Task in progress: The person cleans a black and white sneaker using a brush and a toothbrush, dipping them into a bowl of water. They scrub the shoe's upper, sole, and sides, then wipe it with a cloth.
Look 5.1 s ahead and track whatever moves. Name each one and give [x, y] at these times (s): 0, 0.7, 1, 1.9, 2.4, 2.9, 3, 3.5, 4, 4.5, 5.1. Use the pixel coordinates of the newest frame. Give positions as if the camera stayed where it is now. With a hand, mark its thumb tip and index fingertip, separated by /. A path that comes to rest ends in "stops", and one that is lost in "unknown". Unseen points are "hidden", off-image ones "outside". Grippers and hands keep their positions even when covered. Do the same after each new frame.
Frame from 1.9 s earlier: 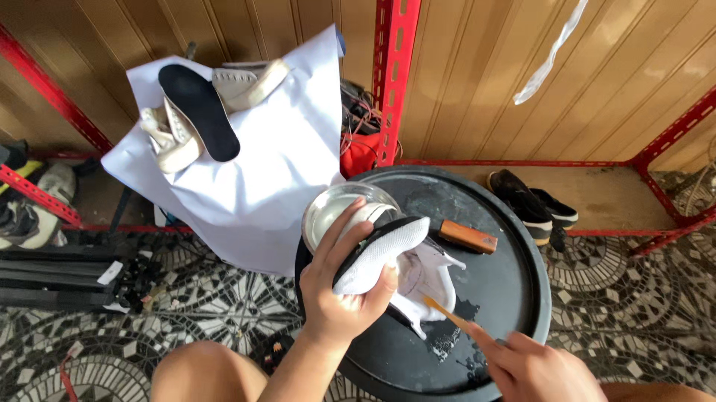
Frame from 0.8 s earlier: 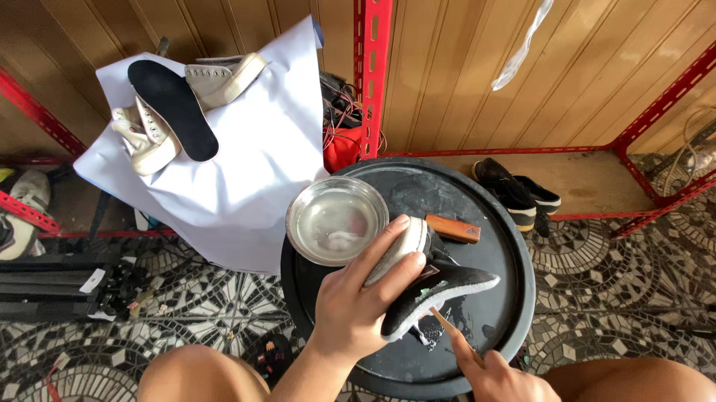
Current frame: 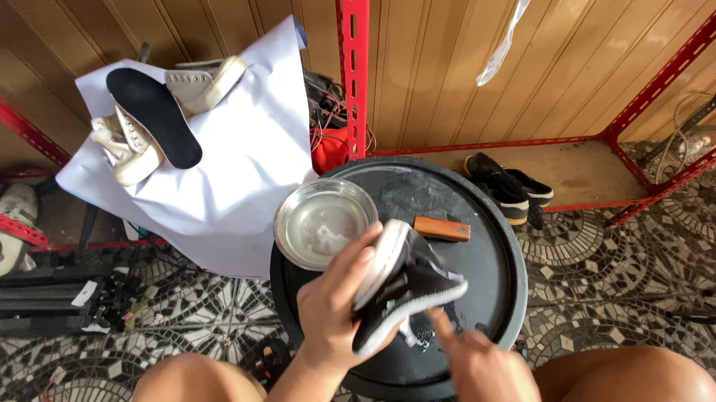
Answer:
black and white sneaker: [407, 284] [394, 276] [394, 283] [398, 285] [398, 286] [403, 287] [409, 296] [414, 296] [418, 292] [417, 282] [435, 294]
bamboo toothbrush: [439, 319] [410, 325] [415, 327] [417, 333] [437, 310] [451, 308] [454, 307] [468, 305] hidden hidden hidden
left hand: [407, 307]/[368, 253] [387, 285]/[355, 231] [385, 285]/[356, 236] [390, 287]/[362, 241] [390, 288]/[362, 243] [395, 287]/[372, 245] [389, 286]/[374, 246] [373, 297]/[378, 250] [365, 309]/[379, 244] [382, 288]/[380, 235] [398, 305]/[398, 242]
right hand: [457, 357]/[432, 308] [447, 358]/[431, 328] [451, 367]/[427, 345] [449, 366]/[435, 337] [461, 344]/[443, 314] [467, 340]/[444, 304] [458, 341]/[432, 314] [473, 333]/[459, 312] [475, 355]/[450, 306] [488, 343]/[454, 297] [504, 346]/[470, 310]

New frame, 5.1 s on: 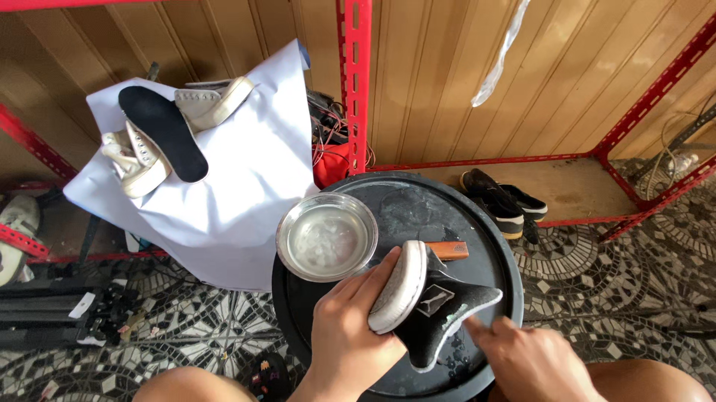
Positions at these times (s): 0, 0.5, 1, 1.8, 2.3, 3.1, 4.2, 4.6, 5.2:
black and white sneaker: [432, 301] [444, 306] [418, 290] [428, 300] [435, 303] [428, 306] [452, 318] [444, 311] [424, 301]
bamboo toothbrush: hidden hidden [456, 316] hidden hidden hidden hidden hidden [446, 334]
left hand: [396, 314]/[396, 252] [404, 318]/[400, 255] [374, 306]/[380, 246] [396, 312]/[390, 253] [395, 313]/[391, 254] [390, 314]/[390, 254] [406, 326]/[412, 263] [394, 326]/[406, 258] [387, 311]/[399, 249]
right hand: [500, 356]/[466, 321] [497, 357]/[479, 338] [502, 353]/[459, 308] [490, 352]/[459, 316] [485, 349]/[463, 320] [478, 362]/[457, 324] [465, 374]/[477, 381] [470, 384]/[450, 339] [482, 378]/[440, 329]

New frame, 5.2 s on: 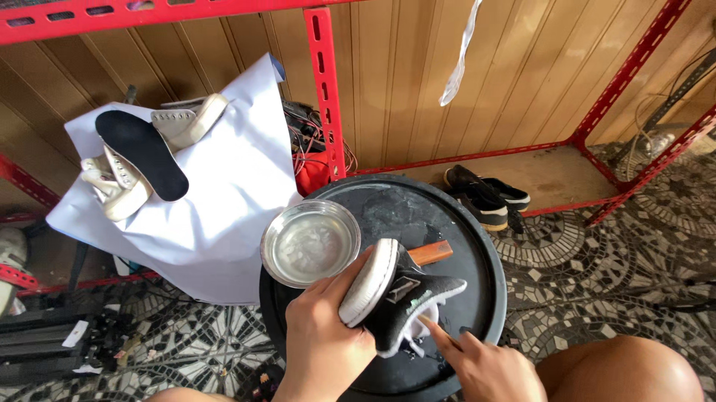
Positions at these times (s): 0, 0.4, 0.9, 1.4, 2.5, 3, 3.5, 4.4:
black and white sneaker: [401, 296] [392, 292] [380, 293] [362, 302] [392, 300] [371, 301] [358, 319] [395, 281]
bamboo toothbrush: [430, 326] [437, 316] [454, 315] [437, 207] hidden hidden [388, 221] [388, 221]
wooden shoe brush: [428, 254] [428, 254] [428, 254] [428, 254] [335, 204] [291, 235] [450, 193] hidden
left hand: [367, 308]/[373, 248] [368, 301]/[361, 243] [363, 299]/[345, 249] [338, 316]/[326, 258] [362, 305]/[377, 276] [358, 309]/[362, 272] [362, 335]/[330, 254] [382, 287]/[362, 240]
right hand: [473, 367]/[429, 324] [484, 358]/[448, 315] [507, 373]/[468, 320] [453, 219]/[449, 225] [355, 223]/[338, 199] [316, 242]/[305, 230] [464, 201]/[464, 189] [454, 347]/[432, 328]

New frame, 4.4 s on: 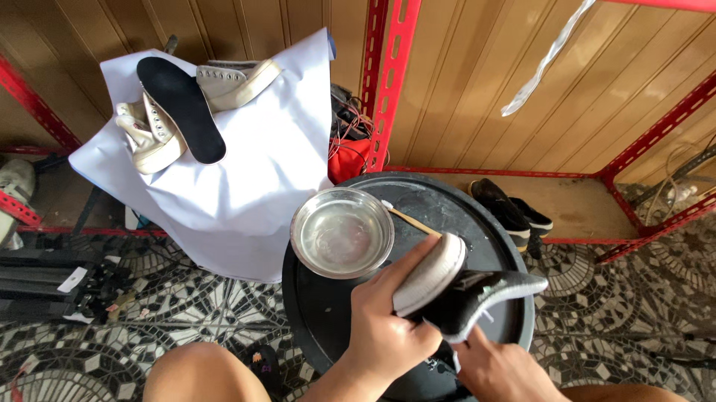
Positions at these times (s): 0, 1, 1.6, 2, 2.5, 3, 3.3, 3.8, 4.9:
black and white sneaker: [461, 293] [460, 301] [459, 285] [439, 281] [440, 282] [417, 284] [423, 290] [447, 293] [452, 295]
wooden shoe brush: hidden hidden hidden [453, 319] [458, 329] [445, 323] [449, 323] [475, 316] [465, 329]
left hand: [443, 296]/[432, 243] [422, 298]/[419, 249] [433, 278]/[425, 236] [389, 287]/[413, 236] [398, 279]/[411, 237] [412, 278]/[377, 242] [414, 286]/[381, 247] [420, 291]/[409, 248] [402, 295]/[414, 247]
right hand: [471, 364]/[451, 341] [452, 353]/[459, 334] [460, 358]/[448, 319] [455, 354]/[437, 304] [453, 355]/[435, 307] [453, 345]/[438, 304] [451, 348]/[438, 302] [479, 344]/[453, 311] [471, 353]/[450, 325]

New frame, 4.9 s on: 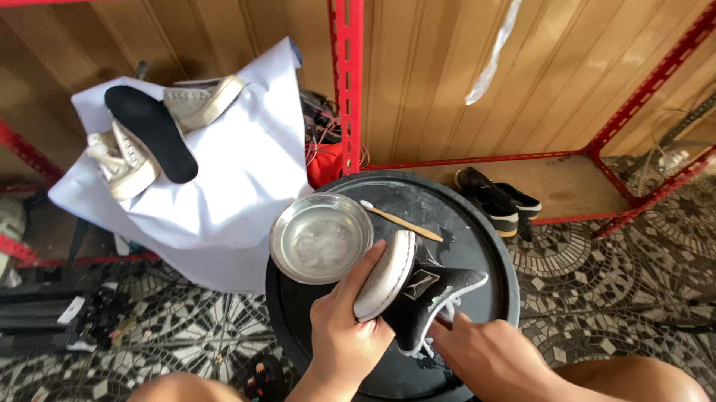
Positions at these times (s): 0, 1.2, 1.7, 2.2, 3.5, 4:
black and white sneaker: [418, 291] [407, 284] [418, 291] [428, 287] [427, 288] [406, 274]
wooden shoe brush: [443, 323] [447, 303] [448, 315] [449, 326] hidden [429, 330]
left hand: [372, 296]/[376, 248] [373, 285]/[368, 239] [388, 294]/[381, 249] [394, 293]/[388, 244] [379, 296]/[384, 246] [363, 296]/[368, 238]
right hand: [457, 345]/[434, 320] [473, 322]/[429, 295] [437, 336]/[440, 321] [453, 350]/[435, 321] [432, 327]/[443, 334] [440, 345]/[422, 299]

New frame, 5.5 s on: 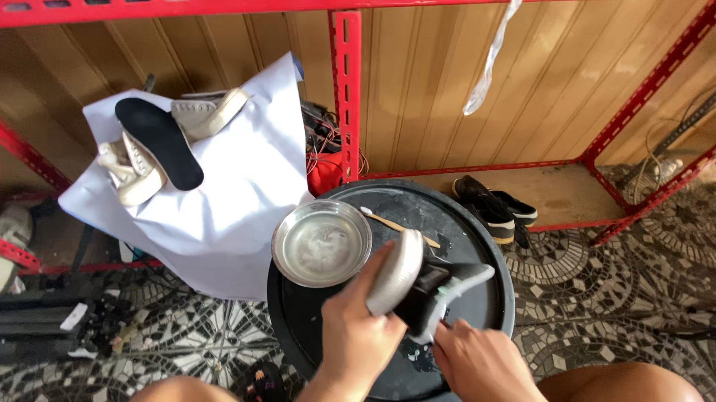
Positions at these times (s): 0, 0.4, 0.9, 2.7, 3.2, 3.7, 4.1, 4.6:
black and white sneaker: [425, 287] [381, 266] [411, 289] hidden hidden hidden [406, 279] [399, 306]
wooden shoe brush: hidden [412, 296] [559, 261] hidden hidden hidden [509, 260] [327, 207]
left hand: [387, 295]/[387, 245] [377, 272]/[352, 240] [406, 248]/[387, 223] unknown
right hand: [435, 346]/[438, 330] [423, 329]/[402, 294] [576, 302]/[546, 285] unknown

